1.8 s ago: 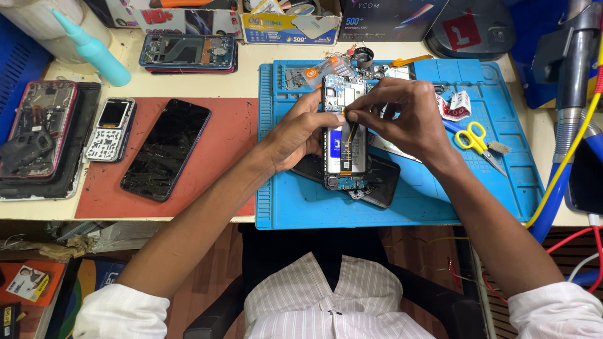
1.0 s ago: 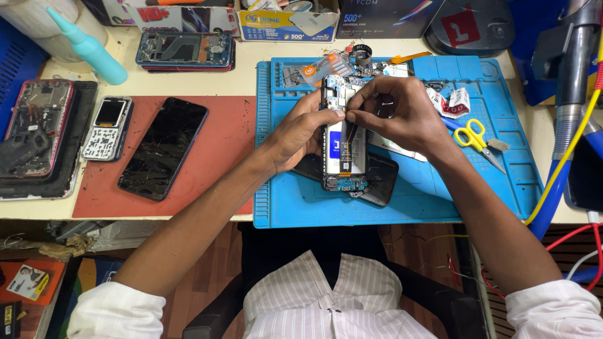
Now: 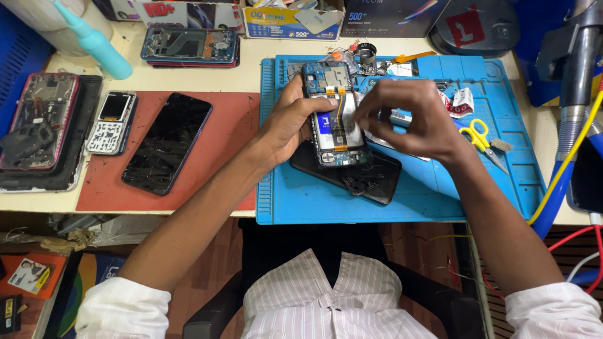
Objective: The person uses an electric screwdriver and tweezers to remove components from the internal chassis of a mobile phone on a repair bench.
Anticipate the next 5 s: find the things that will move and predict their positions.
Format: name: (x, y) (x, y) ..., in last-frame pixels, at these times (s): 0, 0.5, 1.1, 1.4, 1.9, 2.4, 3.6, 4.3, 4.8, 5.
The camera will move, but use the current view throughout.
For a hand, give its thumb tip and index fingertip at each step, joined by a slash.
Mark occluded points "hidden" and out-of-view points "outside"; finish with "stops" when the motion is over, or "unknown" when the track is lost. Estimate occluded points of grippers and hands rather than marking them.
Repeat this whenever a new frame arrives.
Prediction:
opened phone chassis with battery and circuit boards: (334, 115) (328, 113) (327, 114) (325, 116) (324, 116) (325, 115) (345, 125) (328, 125) (322, 128) (322, 126)
left hand: (333, 101)/(329, 78) (330, 97)/(325, 72) (328, 102)/(323, 78) (327, 102)/(325, 83) (327, 102)/(325, 82) (327, 102)/(325, 82) (350, 136)/(349, 84) (343, 117)/(357, 61) (343, 104)/(345, 67) (344, 104)/(348, 67)
right hand: (365, 123)/(361, 121) (363, 149)/(353, 142) (359, 158)/(353, 146) (356, 157)/(352, 146) (355, 160)/(350, 143) (351, 150)/(351, 143) (380, 96)/(374, 82) (375, 98)/(369, 79) (390, 137)/(382, 121) (371, 131)/(365, 117)

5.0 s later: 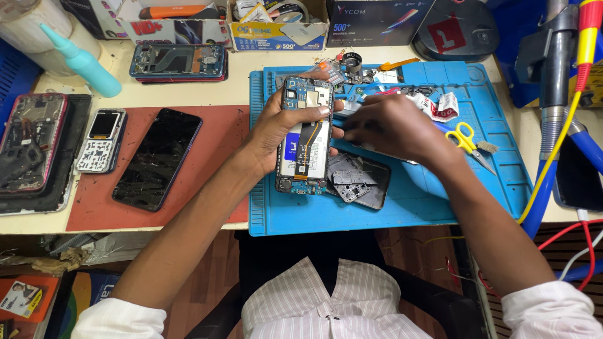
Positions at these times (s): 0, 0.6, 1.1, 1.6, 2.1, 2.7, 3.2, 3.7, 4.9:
black tweezers: hidden (381, 72) (381, 86) (377, 90) (373, 92) (376, 90) (380, 90) (379, 92) (387, 82)
left hand: (324, 114)/(327, 78) (322, 106)/(333, 99) (321, 107)/(327, 99) (325, 112)/(334, 101) (326, 113)/(335, 106) (323, 107)/(326, 104) (317, 107)/(314, 97) (316, 105)/(322, 99) (314, 106)/(319, 101)
right hand: (355, 138)/(348, 124) (374, 89)/(368, 78) (362, 102)/(371, 89) (358, 104)/(367, 92) (360, 101)/(364, 91) (362, 98)/(368, 90) (368, 97)/(372, 89) (370, 101)/(374, 92) (368, 94)/(373, 82)

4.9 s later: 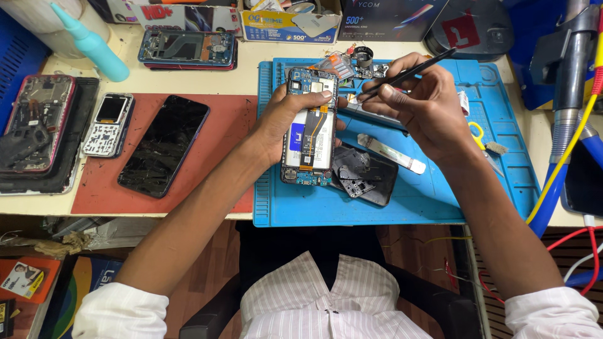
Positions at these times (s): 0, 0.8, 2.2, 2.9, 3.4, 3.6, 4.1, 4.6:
black tweezers: (405, 75) (376, 156) (378, 167) (375, 159) (407, 104) (414, 92) (408, 100) (375, 124)
left hand: (328, 98)/(333, 93) (327, 96)/(338, 98) (326, 96)/(343, 105) (326, 94)/(342, 105) (325, 92)/(334, 93) stops
right hand: (385, 87)/(390, 75) (347, 171)/(355, 166) (349, 178)/(348, 176) (343, 167)/(352, 164) (392, 106)/(400, 100) (403, 90)/(414, 85) (391, 110)/(396, 106) (353, 141)/(357, 138)

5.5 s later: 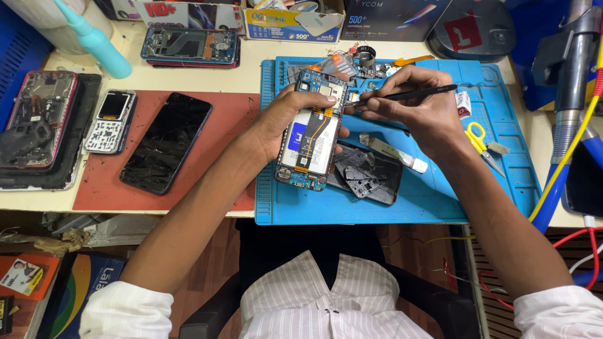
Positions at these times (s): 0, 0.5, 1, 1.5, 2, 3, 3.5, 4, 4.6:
black tweezers: (401, 96) (400, 96) (396, 97) (399, 93) (402, 92) (412, 90) (434, 104) (378, 158) (381, 157)
left hand: (332, 100)/(343, 98) (333, 102)/(345, 95) (335, 103)/(347, 86) (334, 100)/(345, 99) (331, 101)/(343, 79) (327, 95)/(341, 97) (326, 95)/(338, 87) (327, 95)/(345, 102) (327, 95)/(339, 92)
right hand: (375, 103)/(382, 93) (380, 100)/(385, 94) (377, 98)/(384, 98) (380, 94)/(389, 92) (387, 92)/(396, 91) (385, 96)/(399, 89) (426, 106)/(441, 92) (351, 173)/(360, 167) (356, 173)/(364, 166)

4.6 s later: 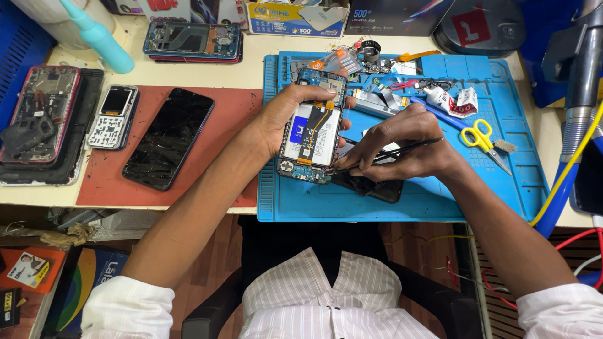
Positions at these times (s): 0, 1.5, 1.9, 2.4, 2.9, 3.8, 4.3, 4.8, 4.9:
black tweezers: (386, 155) (391, 159) (393, 166) (394, 178) (394, 178) (390, 169) (389, 178) (386, 165) (387, 159)
left hand: (332, 92)/(344, 89) (325, 85)/(347, 96) (325, 86)/(347, 97) (327, 88)/(350, 98) (328, 88)/(350, 98) (330, 92)/(350, 104) (325, 85)/(347, 97) (323, 83)/(345, 94) (321, 82)/(340, 87)
right hand: (360, 171)/(369, 164) (361, 174)/(375, 169) (357, 176)/(373, 174) (345, 175)/(363, 177) (351, 177)/(366, 179) (353, 181)/(367, 178) (347, 179)/(359, 178) (348, 170)/(366, 167) (350, 163)/(367, 161)

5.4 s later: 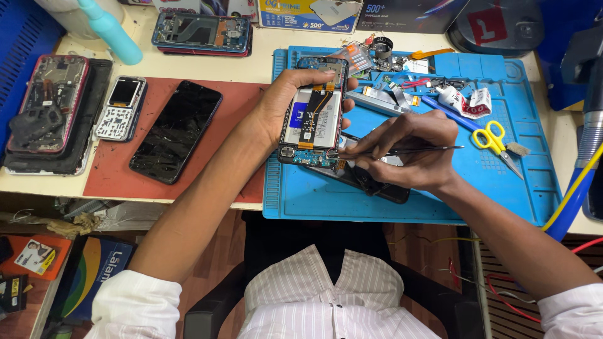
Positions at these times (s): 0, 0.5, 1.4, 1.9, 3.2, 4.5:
black tweezers: (401, 151) (400, 151) (393, 134) (389, 129) (405, 141) (465, 73)
left hand: (330, 74)/(353, 83) (326, 68)/(346, 76) (320, 64)/(339, 63) (320, 65)/(343, 72) (329, 77)/(348, 86) (329, 66)/(347, 74)
right hand: (363, 160)/(380, 156) (362, 152)/(384, 151) (362, 140)/(382, 135) (365, 134)/(384, 127) (370, 142)/(403, 139) (451, 72)/(474, 65)

